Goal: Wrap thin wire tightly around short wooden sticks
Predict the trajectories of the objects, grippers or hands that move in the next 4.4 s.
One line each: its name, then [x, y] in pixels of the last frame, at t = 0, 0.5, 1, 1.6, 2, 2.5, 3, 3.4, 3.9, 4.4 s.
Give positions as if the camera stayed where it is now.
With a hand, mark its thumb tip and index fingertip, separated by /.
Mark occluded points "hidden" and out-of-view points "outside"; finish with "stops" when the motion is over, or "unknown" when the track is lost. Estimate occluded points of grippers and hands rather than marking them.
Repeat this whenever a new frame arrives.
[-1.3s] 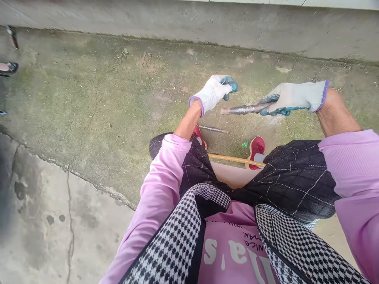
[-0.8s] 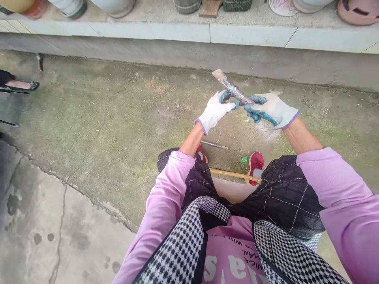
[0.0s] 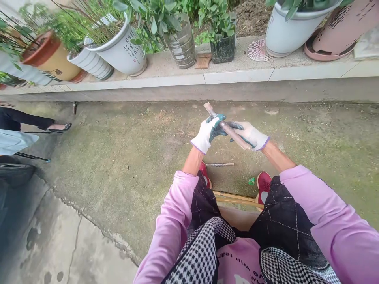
thick wooden stick wrapped with wire: [226, 127] [208, 115] [220, 123] [208, 118] [222, 124] [215, 116] [227, 130] [224, 117] [221, 118] [230, 123]
thin wooden stick wrapped with wire: [220, 165] [220, 162] [231, 168] [234, 170] [235, 170] [235, 171] [243, 167] [242, 165] stops
left hand: [229, 111]/[222, 115] [205, 107]/[202, 105] [221, 114]/[216, 115] [208, 106]/[203, 108] [226, 122]/[221, 120] [217, 113]/[212, 110] [227, 123]/[223, 122] [223, 115]/[218, 113] [224, 113]/[217, 111] [237, 120]/[231, 114]
right hand: [224, 130]/[224, 128] [217, 145]/[218, 146] [239, 118]/[244, 121] [216, 145]/[216, 147] [232, 126]/[234, 127] [218, 144]/[218, 145] [235, 125]/[236, 125] [224, 140]/[223, 140] [231, 132]/[227, 132] [229, 129]/[231, 130]

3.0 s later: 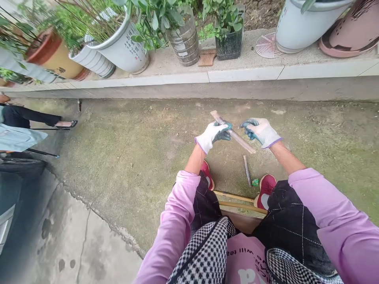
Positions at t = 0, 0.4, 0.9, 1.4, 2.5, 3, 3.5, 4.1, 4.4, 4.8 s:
thick wooden stick wrapped with wire: [232, 133] [229, 120] [225, 120] [235, 126] [236, 125] [236, 122] [245, 121] [243, 148] [250, 121] [250, 136]
thin wooden stick wrapped with wire: [247, 171] [246, 169] [246, 169] [246, 169] [246, 169] [246, 169] [246, 169] [238, 160] stops
left hand: [231, 126]/[227, 125] [228, 117]/[222, 114] [228, 115]/[221, 112] [242, 123]/[236, 116] [241, 129]/[238, 129] [241, 130]/[238, 125] [240, 137]/[240, 140] [232, 134]/[229, 136] [240, 138]/[238, 141] [234, 137]/[231, 140]
right hand: [240, 127]/[240, 128] [228, 142]/[227, 143] [236, 135]/[232, 134] [233, 133]/[235, 133] [238, 132]/[235, 128] [237, 130]/[235, 126] [244, 127]/[242, 124] [248, 152]/[245, 151] [246, 129]/[251, 130] [255, 140]/[253, 141]

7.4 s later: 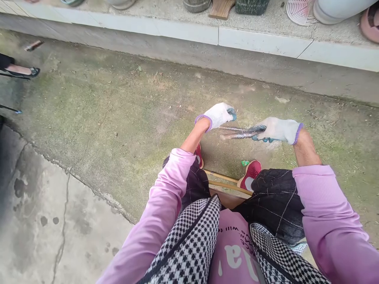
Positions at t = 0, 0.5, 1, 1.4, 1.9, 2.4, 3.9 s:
thick wooden stick wrapped with wire: [243, 135] [256, 98] [246, 126] [248, 116] [274, 86] [244, 135] [266, 100]
thin wooden stick wrapped with wire: [233, 129] [235, 131] [239, 131] [237, 128] [238, 131] [239, 122] [237, 134]
left hand: [230, 120]/[231, 122] [240, 123]/[239, 126] [232, 120]/[232, 125] [238, 118]/[237, 119] [242, 129]/[240, 132] [231, 120]/[229, 122] [242, 129]/[242, 130]
right hand: [251, 140]/[248, 138] [255, 112]/[257, 105] [253, 130]/[251, 130] [250, 127]/[249, 121] [263, 90]/[261, 93] [254, 140]/[253, 139] [261, 117]/[262, 112]

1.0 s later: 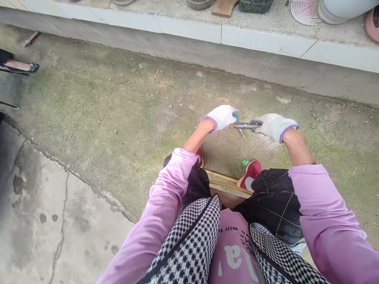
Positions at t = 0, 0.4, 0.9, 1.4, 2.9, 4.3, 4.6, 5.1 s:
thick wooden stick wrapped with wire: [248, 125] [250, 116] [277, 85] [245, 135] [269, 100] [252, 112] [244, 134] [271, 96]
thin wooden stick wrapped with wire: [240, 131] [238, 127] [239, 131] [240, 121] [238, 133] [247, 132] stops
left hand: [233, 120]/[233, 125] [239, 117]/[239, 119] [243, 128]/[241, 131] [232, 119]/[231, 121] [243, 128]/[244, 130] [237, 127]/[235, 128] [233, 119]/[232, 122] [242, 125]/[242, 129]
right hand: [255, 130]/[252, 130] [252, 127]/[250, 120] [266, 90]/[263, 93] [255, 139]/[254, 138] [263, 116]/[264, 112] [257, 121]/[257, 121] [253, 140]/[253, 140] [258, 115]/[261, 110]

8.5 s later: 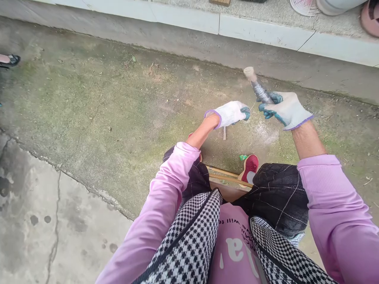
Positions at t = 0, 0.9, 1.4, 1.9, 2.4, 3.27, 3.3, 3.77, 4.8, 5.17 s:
thick wooden stick wrapped with wire: [262, 94] [244, 122] [251, 104] [255, 103] [249, 114] [248, 107] [249, 108] [250, 109] [252, 113] [238, 133]
thin wooden stick wrapped with wire: [225, 132] [216, 128] [228, 125] [236, 132] [226, 122] [230, 122] [232, 123] [228, 121] [215, 104] [211, 99]
left hand: [244, 119]/[242, 121] [235, 113]/[241, 113] [247, 113]/[251, 109] [255, 104]/[251, 104] [245, 115]/[244, 109] [242, 109]/[244, 104] [243, 109]/[245, 103] [242, 105]/[246, 103] unknown
right hand: [257, 110]/[259, 105] [247, 134]/[245, 129] [246, 121]/[251, 118] [248, 118]/[250, 116] [251, 117]/[245, 126] [248, 112]/[238, 122] [244, 114]/[238, 121] [249, 111]/[245, 121] [253, 120]/[255, 121] [243, 140]/[248, 138]

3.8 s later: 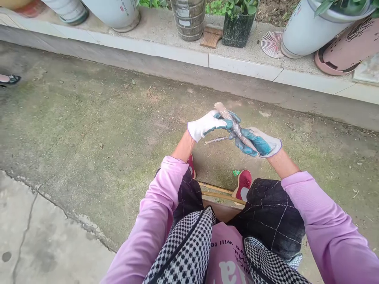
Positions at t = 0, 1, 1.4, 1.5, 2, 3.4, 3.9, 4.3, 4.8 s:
thick wooden stick wrapped with wire: [236, 129] [241, 131] [229, 150] [227, 147] [245, 112] [231, 144] [238, 121] [232, 147] [241, 118]
thin wooden stick wrapped with wire: [218, 140] [206, 124] [203, 119] [213, 119] [221, 144] [207, 144] [228, 144] [224, 129] [222, 144]
right hand: [234, 132]/[233, 140] [243, 137]/[245, 138] [234, 157]/[239, 154] [232, 157]/[235, 153] [235, 120]/[240, 120] [235, 153]/[238, 150] [239, 130]/[241, 129] [237, 154]/[240, 153] [233, 131]/[241, 128]

